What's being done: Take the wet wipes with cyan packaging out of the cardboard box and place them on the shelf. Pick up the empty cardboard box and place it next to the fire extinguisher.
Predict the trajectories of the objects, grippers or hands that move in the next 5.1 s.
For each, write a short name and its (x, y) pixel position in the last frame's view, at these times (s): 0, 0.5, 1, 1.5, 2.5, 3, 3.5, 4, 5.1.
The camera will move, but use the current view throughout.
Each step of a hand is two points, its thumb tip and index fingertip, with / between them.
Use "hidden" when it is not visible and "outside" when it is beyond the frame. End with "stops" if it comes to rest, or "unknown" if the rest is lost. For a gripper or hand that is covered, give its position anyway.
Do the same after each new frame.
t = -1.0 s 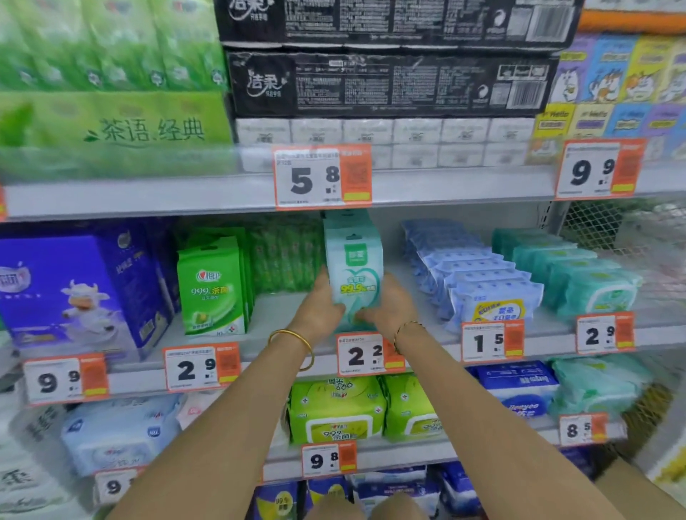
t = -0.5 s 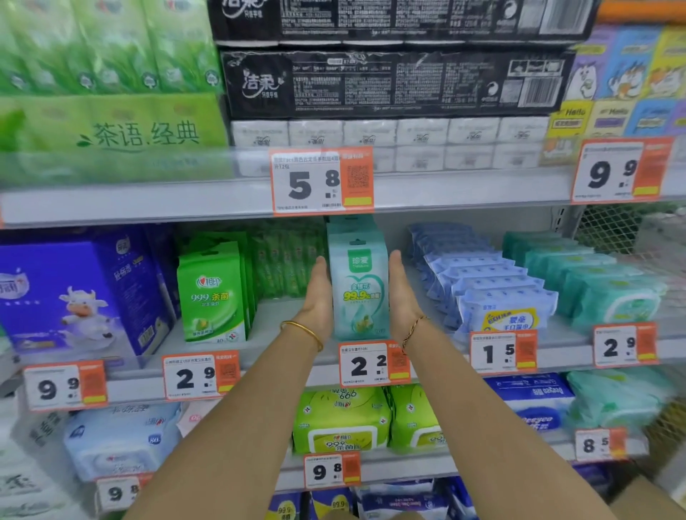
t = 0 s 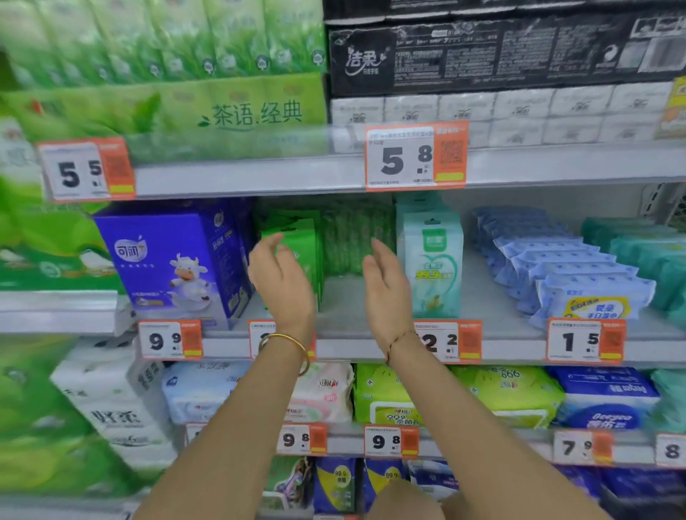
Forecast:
left hand: (280, 249)/(282, 236) (254, 244)/(268, 263) (253, 231)/(260, 253) (373, 342)/(371, 300) outside outside outside unknown
right hand: (367, 258)/(373, 236) (284, 294)/(312, 270) (293, 299)/(319, 260) (398, 345)/(391, 296) outside unknown

